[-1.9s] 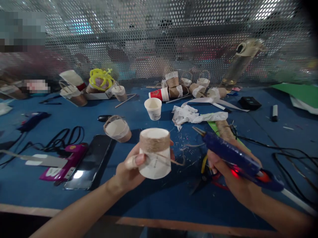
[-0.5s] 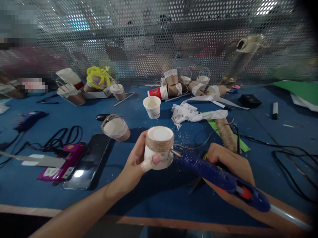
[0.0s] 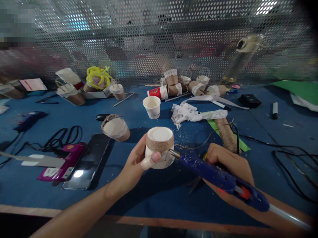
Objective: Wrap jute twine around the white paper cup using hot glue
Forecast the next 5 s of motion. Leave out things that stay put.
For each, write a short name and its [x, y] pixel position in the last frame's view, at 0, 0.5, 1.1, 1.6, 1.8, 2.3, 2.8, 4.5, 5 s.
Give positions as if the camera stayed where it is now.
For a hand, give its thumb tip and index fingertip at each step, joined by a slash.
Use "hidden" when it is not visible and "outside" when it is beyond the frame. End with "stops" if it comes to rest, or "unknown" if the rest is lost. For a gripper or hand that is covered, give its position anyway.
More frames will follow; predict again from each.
white paper cup with twine band: [160, 147] [159, 148] [160, 149] [161, 150] [164, 151] [170, 153] [173, 156] [173, 160] [173, 169]
blue hot glue gun: [221, 178] [220, 176] [221, 178] [217, 153] [222, 153] [217, 152] [213, 148] hidden hidden
left hand: [155, 154]/[158, 133] [153, 152]/[160, 133] [155, 154]/[162, 133] [154, 156]/[161, 133] [161, 155]/[164, 137] [173, 159]/[171, 140] [171, 159]/[173, 142] [171, 170]/[177, 149] [170, 183]/[180, 152]
right hand: [203, 169]/[217, 174] [206, 170]/[219, 173] [205, 171]/[219, 176] [202, 154]/[210, 160] [194, 161]/[199, 149] [190, 157]/[196, 157] [190, 155]/[197, 156] unknown

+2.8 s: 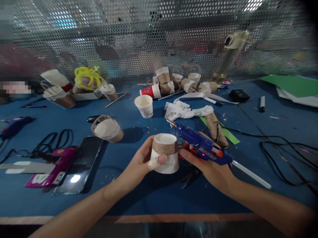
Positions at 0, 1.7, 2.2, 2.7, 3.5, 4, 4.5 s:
white paper cup with twine band: [165, 153] [164, 158] [164, 166] [165, 167] [158, 150] [155, 146] [154, 146]
blue hot glue gun: [202, 143] hidden hidden [214, 104] [212, 121] [213, 150] [212, 163]
left hand: [163, 157]/[165, 140] [162, 167]/[169, 146] [160, 180]/[172, 149] [162, 182]/[172, 149] [152, 149]/[166, 140] [147, 148]/[155, 131] [148, 149]/[155, 130]

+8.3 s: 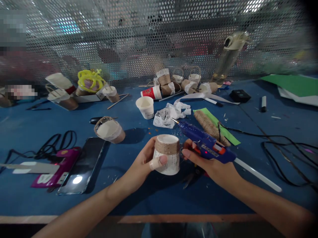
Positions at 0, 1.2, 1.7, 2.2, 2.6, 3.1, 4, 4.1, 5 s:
white paper cup with twine band: [166, 154] [167, 152] [157, 149] [153, 149] [154, 148] [154, 148] [157, 148] [159, 149] [166, 152]
blue hot glue gun: [206, 141] [205, 144] [212, 157] [211, 164] [211, 169] [212, 168] [212, 152] [211, 151] [205, 141]
left hand: [164, 157]/[167, 140] [166, 158]/[170, 142] [151, 148]/[165, 140] [148, 151]/[158, 136] [151, 152]/[155, 134] [151, 151]/[158, 137] [153, 148]/[159, 134] [156, 149]/[160, 136] [164, 155]/[166, 140]
right hand: [185, 151]/[190, 150] [183, 152]/[190, 152] [187, 161]/[193, 159] [192, 166]/[204, 168] [194, 167]/[209, 170] [194, 166]/[208, 170] [192, 151]/[195, 153] [187, 154]/[193, 144] [183, 151]/[188, 152]

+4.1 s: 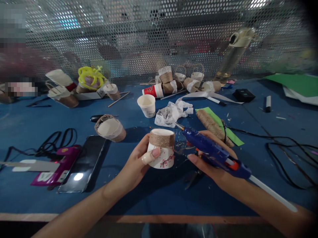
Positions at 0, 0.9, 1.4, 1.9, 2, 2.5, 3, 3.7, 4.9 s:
white paper cup with twine band: [161, 149] [168, 152] [169, 153] [170, 156] [169, 154] [162, 149] [157, 147] [156, 147] [158, 150]
blue hot glue gun: [215, 152] [208, 141] [206, 141] [205, 140] [204, 140] [209, 151] [216, 162] [216, 165] [218, 146]
left hand: [158, 149]/[162, 135] [166, 155]/[168, 139] [166, 155]/[168, 139] [165, 157]/[170, 142] [168, 160]/[172, 144] [156, 146]/[165, 132] [151, 147]/[162, 134] [149, 150]/[156, 131] [151, 151]/[160, 136]
right hand: [190, 155]/[196, 144] [185, 152]/[191, 152] [186, 152]/[191, 151] [185, 152]/[190, 151] [184, 153]/[191, 149] [186, 157]/[191, 154] [194, 160]/[206, 167] [198, 164]/[212, 168] [194, 150]/[198, 136]

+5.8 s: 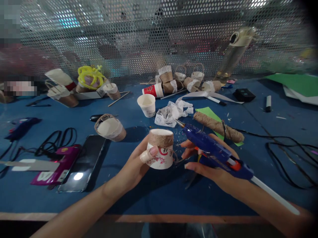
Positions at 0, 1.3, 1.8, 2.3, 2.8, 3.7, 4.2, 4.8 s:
white paper cup with twine band: [160, 149] [168, 153] [169, 155] [167, 153] [168, 154] [153, 145] stops
blue hot glue gun: [217, 151] [209, 145] [206, 146] [206, 144] [205, 143] [217, 162] [216, 169] [214, 168]
left hand: [157, 147]/[163, 133] [166, 157]/[168, 139] [166, 158]/[172, 141] [167, 156]/[170, 137] [166, 158]/[170, 139] [152, 151]/[158, 130] [154, 152]/[158, 130] [153, 150]/[159, 132]
right hand: [187, 167]/[190, 147] [186, 152]/[195, 152] [184, 153]/[195, 154] [185, 151]/[197, 145] [185, 152]/[194, 148] [196, 162]/[206, 168] [197, 167]/[211, 171] [198, 163]/[213, 168]

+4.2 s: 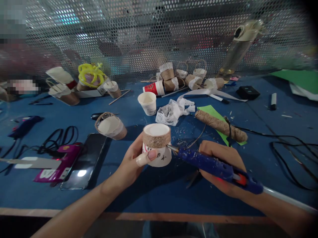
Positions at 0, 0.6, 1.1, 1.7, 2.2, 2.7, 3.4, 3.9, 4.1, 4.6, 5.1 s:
white paper cup with twine band: [157, 145] [156, 145] [156, 144] [155, 143] [157, 145] [164, 147] [168, 150] [169, 152] [170, 153] [170, 152] [162, 148]
blue hot glue gun: [219, 169] [216, 167] [215, 167] [216, 164] [218, 151] [212, 149] [212, 139] [209, 138] [208, 138] [205, 139] [204, 140]
left hand: [155, 151]/[159, 128] [154, 149]/[160, 131] [154, 145]/[157, 128] [148, 144]/[158, 128] [149, 142]/[158, 129] [164, 148]/[165, 132] [165, 151]/[168, 136] [165, 154]/[167, 137] [165, 155]/[167, 138] [175, 161]/[175, 138] [162, 152]/[166, 136]
right hand: [198, 166]/[213, 170] [200, 162]/[216, 167] [200, 164]/[217, 168] [200, 161]/[215, 169] [199, 152]/[206, 158] [183, 170]/[189, 147] [188, 148]/[195, 151] [188, 149]/[196, 149] [187, 149]/[195, 151] [186, 150]/[195, 151] [186, 148]/[191, 143]

